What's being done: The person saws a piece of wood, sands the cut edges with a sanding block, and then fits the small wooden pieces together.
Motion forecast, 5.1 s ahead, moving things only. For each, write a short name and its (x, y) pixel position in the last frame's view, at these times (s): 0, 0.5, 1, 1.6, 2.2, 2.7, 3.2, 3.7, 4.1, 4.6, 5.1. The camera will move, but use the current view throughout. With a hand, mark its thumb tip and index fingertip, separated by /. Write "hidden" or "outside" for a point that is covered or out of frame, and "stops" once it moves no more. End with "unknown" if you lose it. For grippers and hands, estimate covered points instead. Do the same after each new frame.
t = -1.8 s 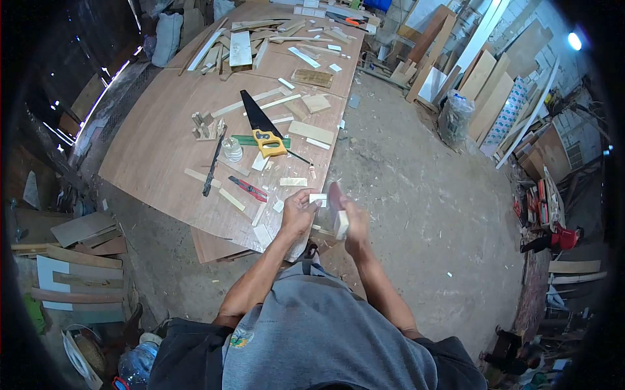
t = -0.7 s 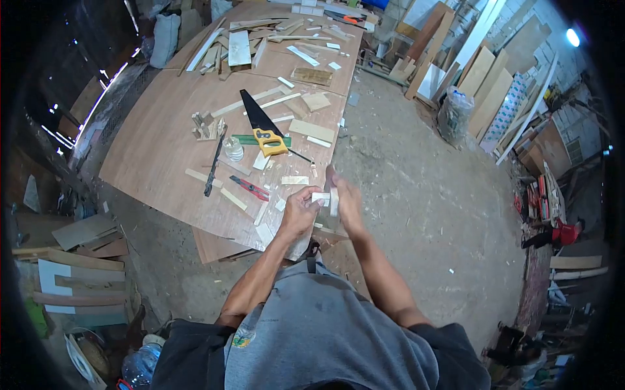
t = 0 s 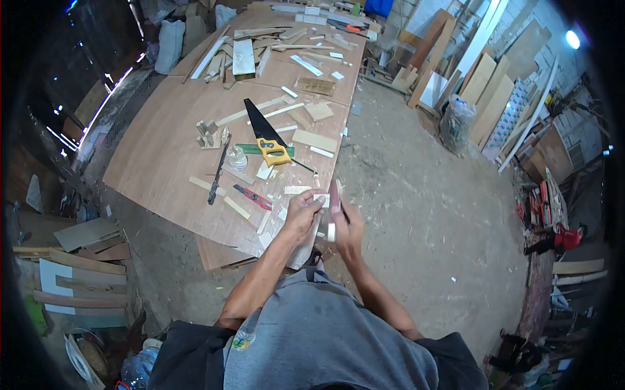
sanding block with reddish sandpaper: (334, 209) (334, 210) (347, 207) (349, 196) (336, 194) (330, 203) (341, 206) (344, 201) (340, 211) (343, 189) (326, 227)
small pale square wood piece: (321, 201) (320, 196) (321, 198) (331, 205) (323, 205) (318, 200) (322, 202) (331, 202) (328, 198) (325, 215) (316, 225)
left hand: (326, 200)/(328, 194) (324, 198)/(317, 189) (323, 199)/(319, 189) (332, 206)/(331, 198) (325, 208)/(324, 198) (321, 201)/(318, 193) (323, 201)/(321, 192) (332, 199)/(331, 194) (328, 195)/(327, 190) (324, 215)/(326, 209) (319, 228)/(320, 218)
right hand: (337, 207)/(341, 192) (339, 208)/(338, 194) (356, 203)/(352, 192) (358, 190)/(355, 182) (343, 187)/(341, 181) (334, 203)/(335, 192) (353, 199)/(348, 186) (349, 205)/(349, 193) (344, 207)/(348, 192) (345, 193)/(349, 181) (327, 229)/(333, 214)

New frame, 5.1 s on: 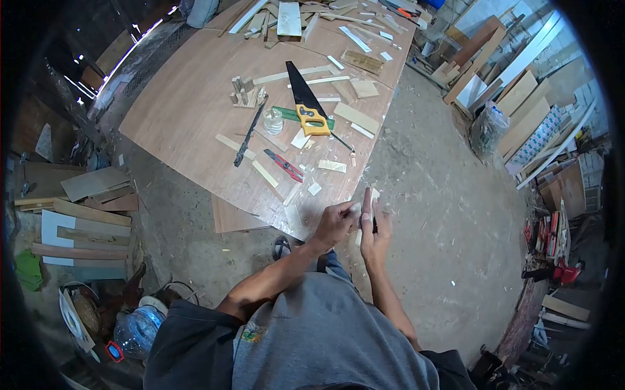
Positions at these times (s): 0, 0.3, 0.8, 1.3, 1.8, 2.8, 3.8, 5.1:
sanding block with reddish sandpaper: (366, 214) (355, 213) (355, 201) (329, 173) (336, 181) stops
small pale square wood piece: (354, 210) (347, 203) (314, 234) (251, 270) (275, 228) (307, 213) (309, 219) (309, 218)
small pale square wood piece: (314, 188) (314, 188) (314, 188) (314, 188) (305, 191) (315, 210) (316, 218) (317, 217)
left hand: (358, 214)/(360, 202) (349, 204)/(358, 205) (311, 232)/(318, 226) (249, 270)/(244, 262) (283, 233)/(270, 219) (310, 224)/(302, 199) (310, 226)/(307, 210) (317, 228)/(305, 209)
right hand: (367, 217)/(375, 202) (353, 219)/(360, 204) (357, 205)/(365, 196) (322, 187)/(322, 176) (309, 202)/(304, 178) (323, 227)/(312, 198) (324, 229)/(321, 214) (328, 229)/(324, 214)

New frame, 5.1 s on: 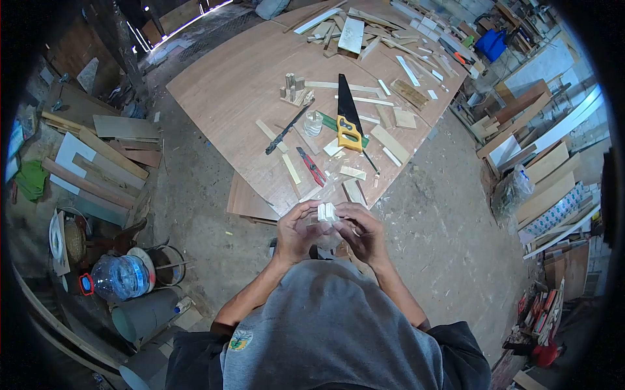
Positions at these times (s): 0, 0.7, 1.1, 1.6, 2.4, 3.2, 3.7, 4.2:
small pale square wood piece: (322, 212) (321, 214) (320, 214) (319, 213) (319, 238) (344, 206) (327, 197) (327, 202)
small pale square wood piece: (330, 212) (326, 211) (326, 211) (324, 210) (322, 235) (348, 204) (333, 195) (332, 199)
flat rectangular pale wood piece: (305, 213) (305, 213) (305, 213) (305, 213) (305, 213) (315, 213) stops
left hand: (327, 223)/(321, 202) (323, 217)/(319, 202) (316, 214)/(313, 203) (314, 213)/(318, 204) (321, 238)/(315, 223) (324, 219)/(315, 204) (328, 216)/(309, 184) (327, 222)/(310, 190)
right hand: (336, 226)/(338, 211) (323, 236)/(328, 213) (320, 226)/(328, 208) (328, 223)/(328, 203) (324, 246)/(325, 233) (346, 218)/(350, 201) (331, 214)/(334, 190) (333, 223)/(334, 197)

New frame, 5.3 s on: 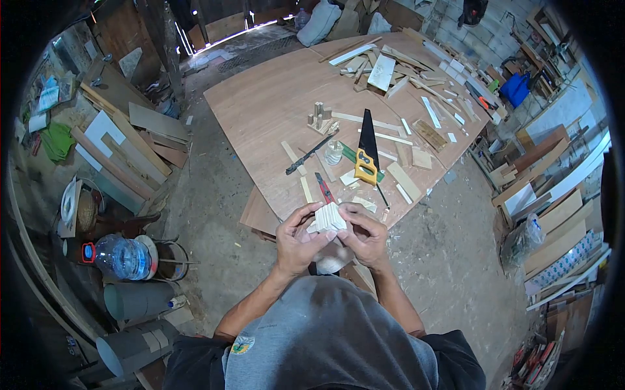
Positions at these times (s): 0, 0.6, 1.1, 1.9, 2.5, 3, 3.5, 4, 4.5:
small pale square wood piece: (333, 216) (333, 213) (334, 211) (337, 204) stops
small pale square wood piece: (338, 215) (337, 211) (337, 206) (342, 201) (339, 201) stops
flat rectangular pale wood piece: (321, 220) (323, 217) (339, 221) (331, 212) (338, 213) stops
left hand: (331, 233)/(320, 203) (334, 226)/(321, 199) (338, 229)/(324, 197) (330, 222)/(321, 197) (331, 218)/(322, 194) (332, 215)/(322, 190) (332, 215)/(323, 187) (327, 213)/(320, 188) (326, 216)/(320, 193)
right hand: (338, 234)/(339, 211) (340, 227)/(338, 203) (343, 232)/(334, 202) (342, 215)/(342, 194) (338, 217)/(338, 195) stops

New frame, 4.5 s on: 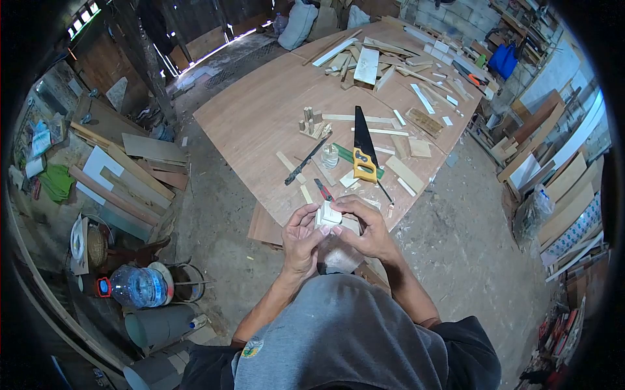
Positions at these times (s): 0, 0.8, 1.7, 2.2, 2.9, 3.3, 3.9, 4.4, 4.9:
sanding block with reddish sandpaper: hidden hidden hidden hidden hidden (370, 226) (365, 221) (378, 263) (391, 261)
small pale square wood piece: (330, 214) (336, 217) (362, 218) (361, 221) (356, 218) (338, 245) hidden hidden (344, 240)
small pale square wood piece: (332, 212) (338, 215) (365, 215) (363, 218) (359, 215) (339, 242) hidden hidden (346, 237)
flat rectangular pale wood piece: (338, 222) (338, 223) (360, 225) (358, 227) (350, 238) (312, 248) (311, 245) (346, 250) (380, 239)
left hand: (325, 229)/(317, 205) (333, 229)/(322, 212) (360, 229)/(347, 213) (360, 233)/(344, 216) (342, 238)/(336, 222) (301, 237)/(312, 231) (315, 239)/(317, 232) (348, 249)/(348, 238) (381, 239)/(385, 229)
right hand: (335, 231)/(332, 206) (340, 230)/(336, 211) (368, 228)/(363, 210) (365, 232)/(361, 213) (360, 226)/(359, 211) (338, 248)/(341, 236) (362, 232)/(370, 219) (380, 260)/(384, 257) (392, 258)/(397, 253)

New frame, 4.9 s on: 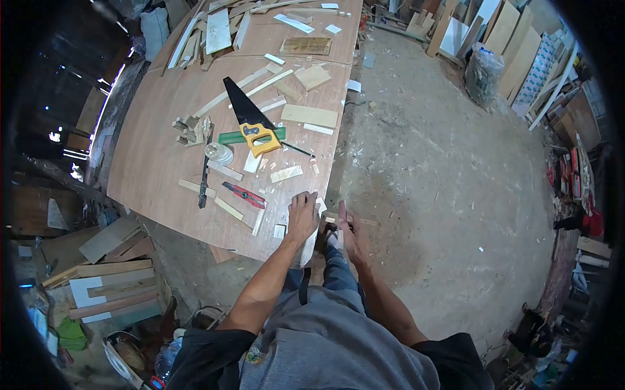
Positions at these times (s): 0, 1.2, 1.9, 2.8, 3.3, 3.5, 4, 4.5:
sanding block with reddish sandpaper: (342, 223) (333, 212) (317, 218) (319, 207) (331, 203) (330, 203) (324, 206) (330, 203)
left hand: (318, 207)/(315, 193) (301, 219)/(313, 203) (310, 220)/(317, 203) (303, 218)/(315, 202) (304, 215)/(315, 201) (303, 220)/(315, 203) (305, 220)/(307, 206) (304, 225)/(306, 209)
right hand: (341, 221)/(345, 210) (328, 210)/(340, 208) (320, 211)/(329, 213) (314, 204)/(322, 207) (318, 205)/(326, 212) (323, 199)/(334, 199) (317, 206)/(333, 204) (317, 208)/(328, 208)

